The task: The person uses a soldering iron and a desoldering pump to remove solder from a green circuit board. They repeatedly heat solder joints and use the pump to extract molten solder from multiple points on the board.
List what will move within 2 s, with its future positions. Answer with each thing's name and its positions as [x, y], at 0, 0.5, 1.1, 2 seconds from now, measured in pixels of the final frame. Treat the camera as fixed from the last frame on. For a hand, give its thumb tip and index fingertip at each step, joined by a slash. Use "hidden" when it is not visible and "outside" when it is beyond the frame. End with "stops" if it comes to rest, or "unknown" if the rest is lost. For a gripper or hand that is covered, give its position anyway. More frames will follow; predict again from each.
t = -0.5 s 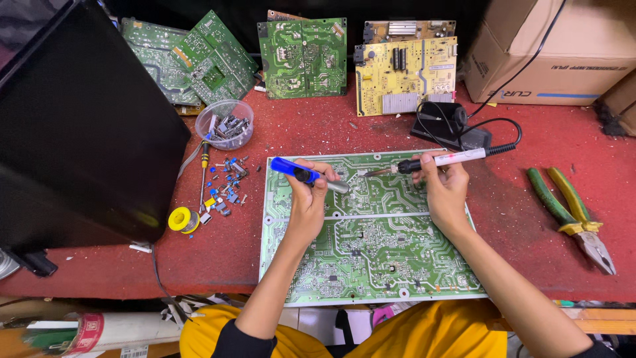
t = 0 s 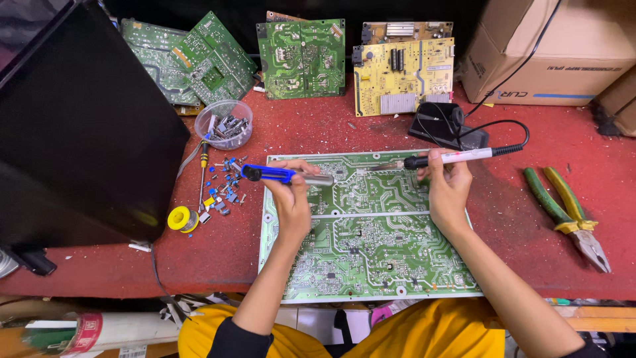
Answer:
left hand: [291, 175]/[289, 162] [300, 180]/[298, 171] [302, 184]/[296, 174] [307, 181]/[298, 172]
right hand: [436, 151]/[432, 153] [422, 153]/[420, 156] stops

